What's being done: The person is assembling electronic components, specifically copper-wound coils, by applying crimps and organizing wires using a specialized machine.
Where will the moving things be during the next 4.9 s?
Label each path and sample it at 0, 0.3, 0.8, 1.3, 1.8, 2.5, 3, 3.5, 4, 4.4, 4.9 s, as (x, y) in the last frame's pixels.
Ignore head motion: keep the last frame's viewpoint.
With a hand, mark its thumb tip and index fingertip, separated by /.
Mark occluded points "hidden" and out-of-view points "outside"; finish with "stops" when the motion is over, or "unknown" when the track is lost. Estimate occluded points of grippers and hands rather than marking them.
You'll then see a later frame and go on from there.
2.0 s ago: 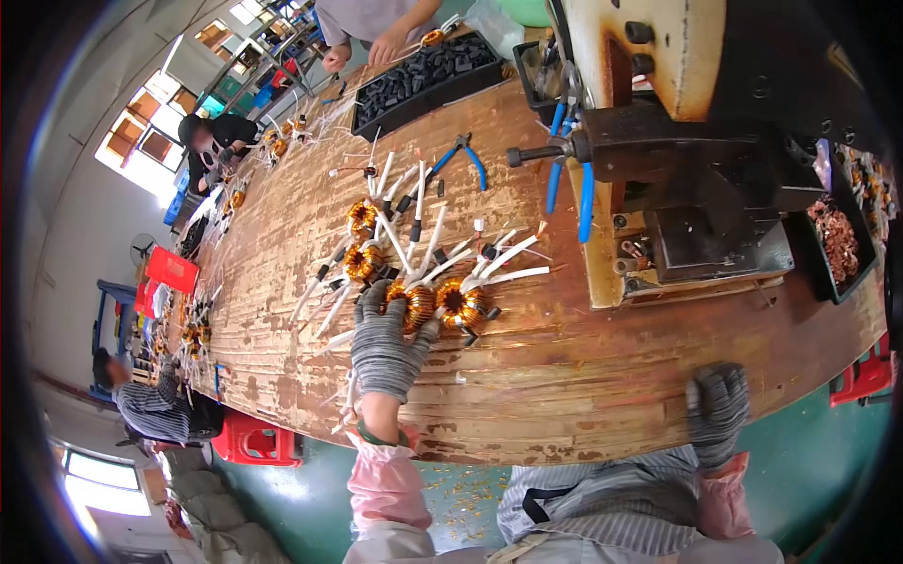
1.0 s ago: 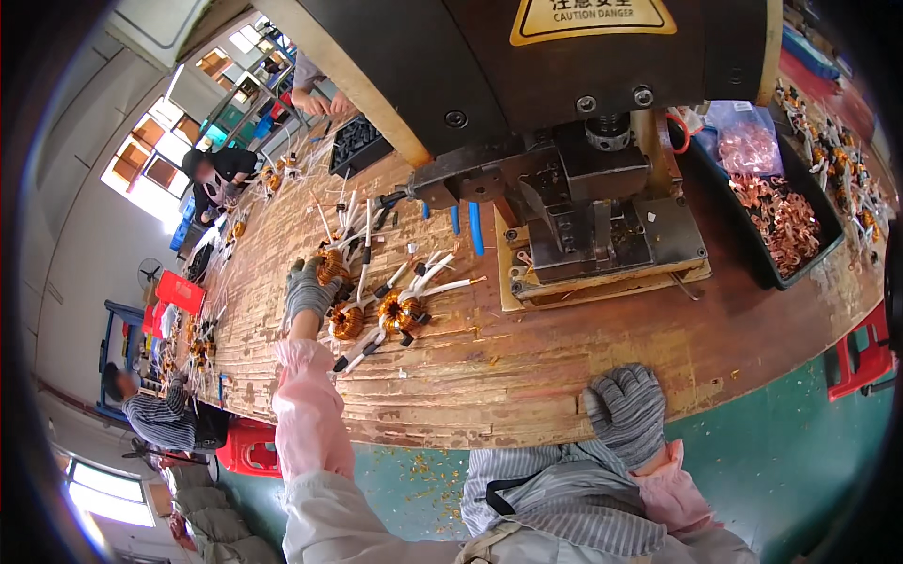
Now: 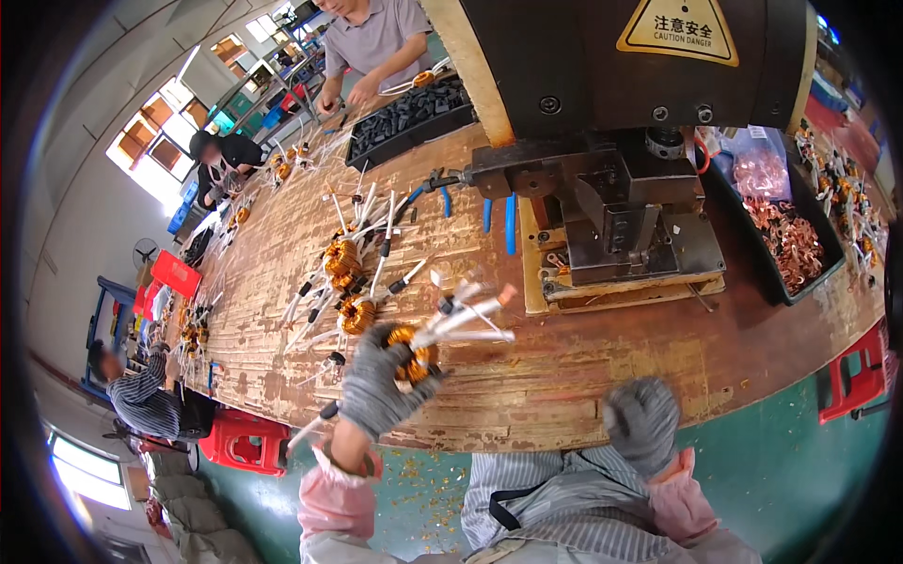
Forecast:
copper-wound coil with white leads: (408, 354) (491, 412) (513, 412) (511, 413) (509, 414) (489, 420) (487, 399) (495, 402) (508, 403) (508, 406) (498, 396)
left hand: (418, 370)/(408, 341) (506, 441)/(489, 404) (526, 440)/(516, 399) (499, 416)/(465, 374) (509, 410)/(492, 374) (498, 438)/(493, 389) (494, 429)/(508, 390) (531, 425)/(517, 395) (525, 425)/(526, 396) (527, 425)/(530, 399) (522, 416)/(519, 387)
right hand: (606, 410)/(613, 401) (539, 447)/(528, 419) (566, 418)/(562, 392) (560, 414)/(562, 390) (562, 412)/(560, 391) (568, 432)/(568, 412) (560, 432)/(555, 406) (558, 421)/(558, 405) (578, 422)/(582, 411) (591, 435)/(594, 425) (765, 277)/(778, 279)

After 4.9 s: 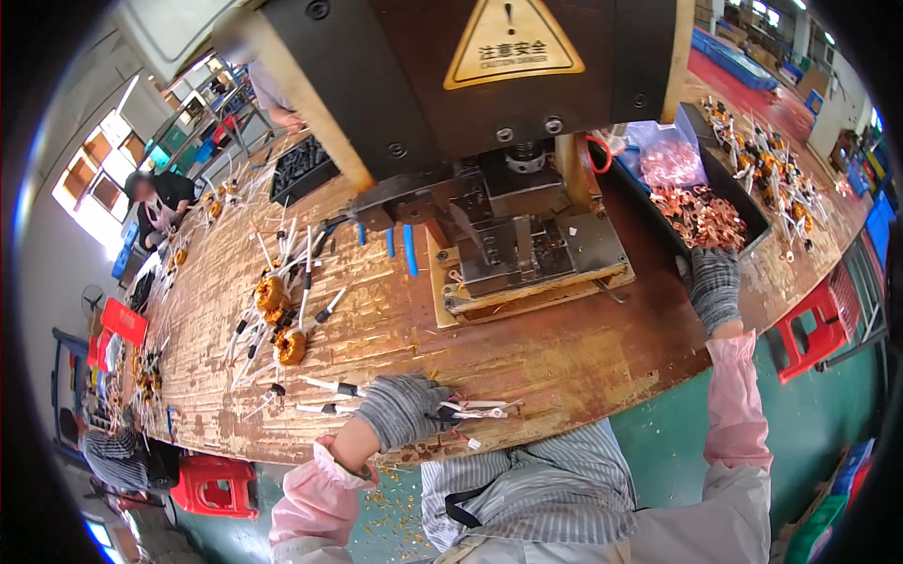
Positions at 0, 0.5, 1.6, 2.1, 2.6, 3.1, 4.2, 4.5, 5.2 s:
copper-wound coil with white leads: (423, 407) (425, 410) (406, 409) (407, 402) (423, 394) (418, 394) (418, 390) (417, 393) (412, 411)
black tray of copper terminals: (691, 202) (678, 232) (680, 247) stops
left hand: (450, 423)/(444, 397) (457, 422)/(444, 404) (434, 429)/(418, 409) (444, 414)/(441, 390) (455, 411)/(446, 384) (455, 410)/(440, 385) (455, 409)/(436, 385) (452, 409)/(440, 388) (449, 420)/(451, 388)
right hand: (681, 260)/(696, 260) (645, 289)/(664, 294) (648, 217)/(653, 212) (656, 242)/(655, 223) (666, 235)/(666, 224) (663, 221)/(670, 219) (657, 234)/(661, 217) (660, 229)/(660, 214) (558, 373)/(554, 359)

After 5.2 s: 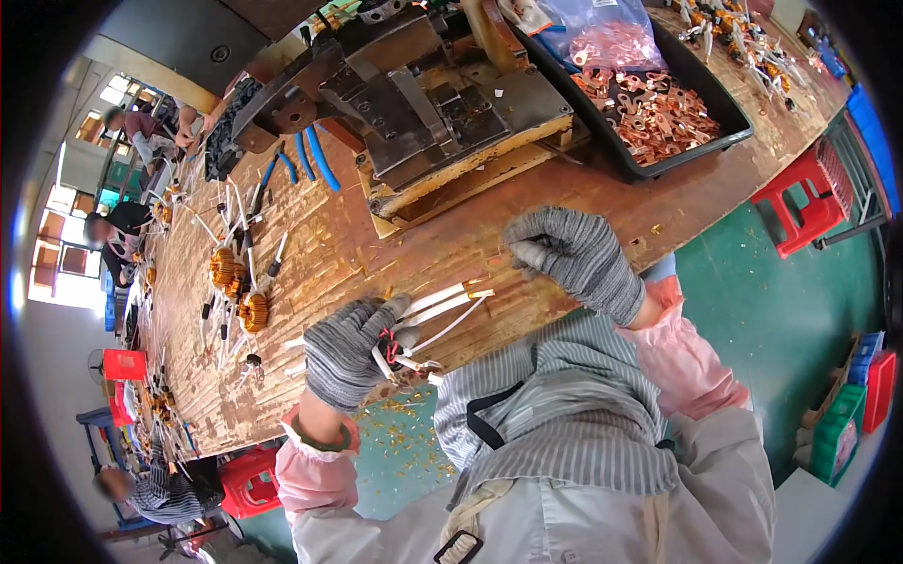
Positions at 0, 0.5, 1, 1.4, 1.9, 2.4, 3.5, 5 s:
copper-wound coil with white leads: (367, 338) (375, 339) (375, 334) (379, 330) (379, 328) (362, 309) (328, 206) (327, 201)
small copper ring terminal: (504, 248) (496, 274) (488, 282) (486, 279) (477, 276) (469, 254) (445, 142) (439, 128)
left hand: (411, 339)/(403, 302) (410, 335)/(409, 302) (413, 328)/(409, 299) (417, 331)/(411, 301) (420, 337)/(423, 306) (400, 319)/(406, 296) (364, 222)/(383, 193) (350, 213)/(361, 194)
right hand: (520, 257)/(512, 242) (511, 270)/(501, 257) (505, 292)/(498, 274) (503, 278)/(496, 267) (491, 275)/(487, 265) (489, 253)/(480, 246) (477, 125)/(460, 123) (576, 80)/(562, 79)

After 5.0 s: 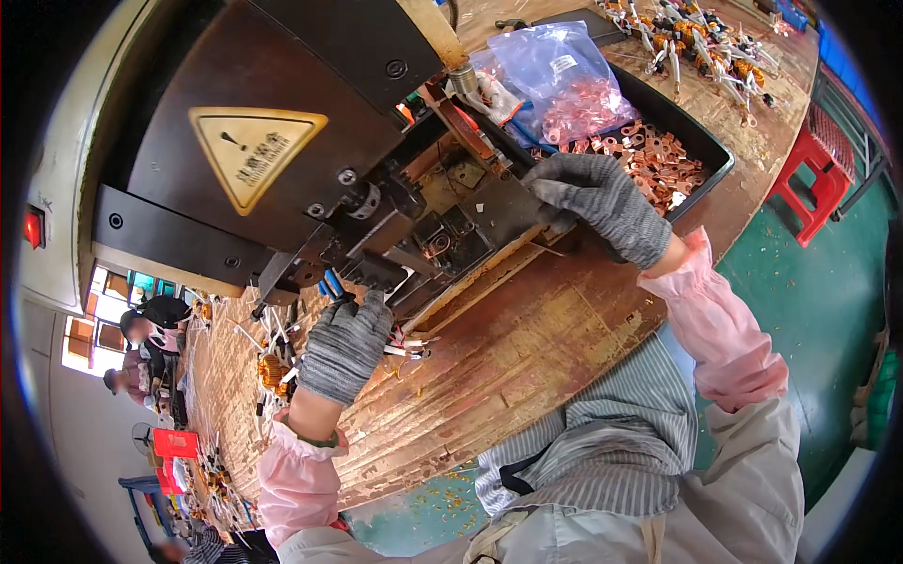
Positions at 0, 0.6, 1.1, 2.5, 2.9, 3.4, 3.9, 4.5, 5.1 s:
copper-wound coil with white leads: (353, 324) (373, 374) (498, 428) hidden hidden hidden hidden hidden hidden
copper-wound coil with white leads: (302, 409) (302, 409) (302, 409) (295, 398) (271, 432) (324, 457) (392, 398) (412, 392) (407, 385)
left hand: (374, 332)/(381, 315) (411, 385)/(412, 369) (529, 454)/(549, 403) (312, 385)/(298, 381) (266, 413)/(265, 414) (247, 456)/(273, 427) (379, 426)/(373, 420) (447, 394)/(437, 378) (442, 385)/(422, 376)
right hand: (541, 188)/(531, 185) (488, 339)/(483, 303) (607, 406)/(599, 396) (694, 201)/(684, 192) (670, 233)/(662, 222) (424, 472)/(384, 440) (443, 385)/(446, 403) (495, 390)/(511, 390) (606, 170)/(620, 159)

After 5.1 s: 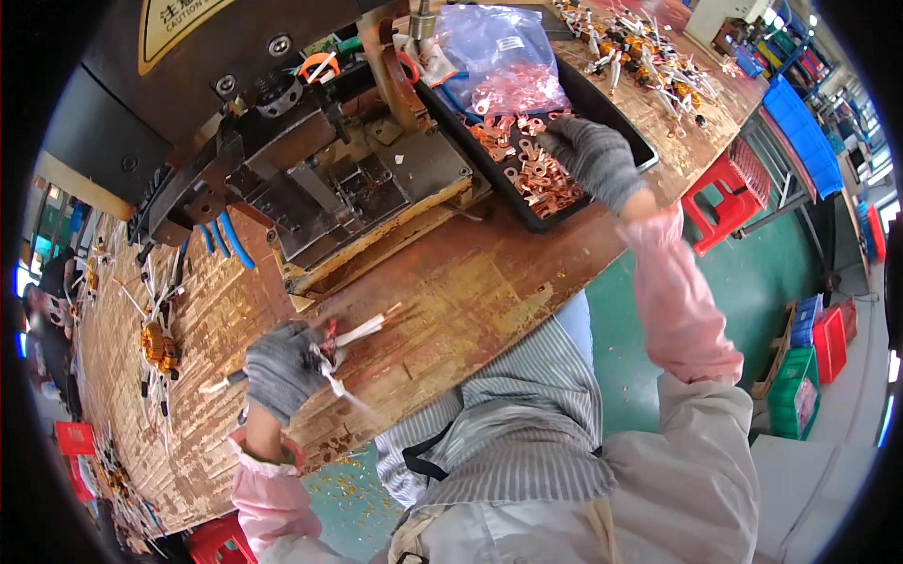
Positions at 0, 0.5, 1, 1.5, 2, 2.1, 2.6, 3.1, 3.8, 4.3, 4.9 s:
copper-wound coil with white leads: (301, 355) (298, 351) (298, 358) (291, 363) (294, 365) (294, 367) (267, 364) (205, 280) (208, 244) (206, 254) (202, 258)
small copper ring terminal: hidden (552, 123) (472, 256) (407, 315) (404, 330) (406, 331) (398, 323) (368, 238) (345, 209) (344, 200) (344, 194)
left hand: (339, 356)/(317, 346) (346, 352)/(318, 346) (348, 354)/(324, 348) (341, 362)/(327, 344) (343, 367)/(329, 344) (340, 369)/(328, 342) (317, 373)/(310, 342) (263, 296)/(265, 266) (240, 276)/(250, 234) stops
right hand: (535, 144)/(548, 138) (557, 122)/(558, 121) (482, 257)/(463, 234) (422, 307)/(412, 298) (419, 329)/(411, 319) (420, 330)/(412, 321) (413, 314)/(403, 307) (399, 222)/(378, 215) (365, 185)/(351, 184) (387, 156)/(381, 158) (451, 168)/(444, 168)

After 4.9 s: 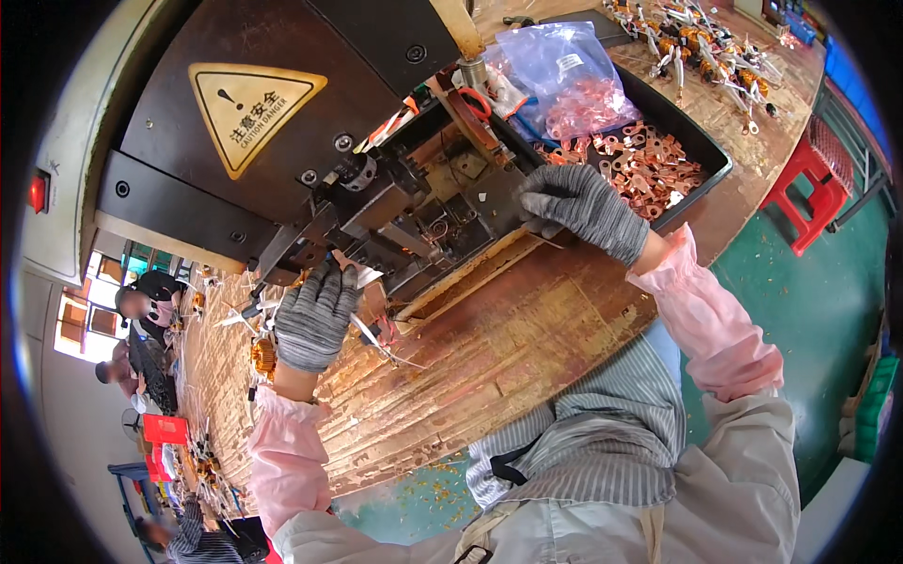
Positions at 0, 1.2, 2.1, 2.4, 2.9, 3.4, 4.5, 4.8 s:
copper-wound coil with white leads: (262, 355) (262, 355) (262, 355) (262, 355) (262, 355) (262, 355) (310, 471) (385, 467)
copper-wound coil with white leads: (310, 292) (349, 374) (468, 403) (691, 271) outside hidden hidden hidden
small copper ring terminal: (436, 230) (505, 353) (486, 300) (480, 284) hidden hidden hidden hidden
left hand: (345, 302)/(348, 267) (396, 395)/(406, 362) (489, 409)/(478, 369) (440, 403)/(420, 362) (422, 404)/(414, 388) (338, 362)/(323, 352) (333, 470)/(308, 456) (405, 474)/(384, 450)
right hand: (527, 203)/(522, 202) (520, 343)/(511, 347) (543, 396)/(537, 388) (747, 275)/(726, 287) (741, 27)/(730, 30) (692, 143)/(685, 134) (461, 413)/(424, 389) (484, 431)/(457, 410)

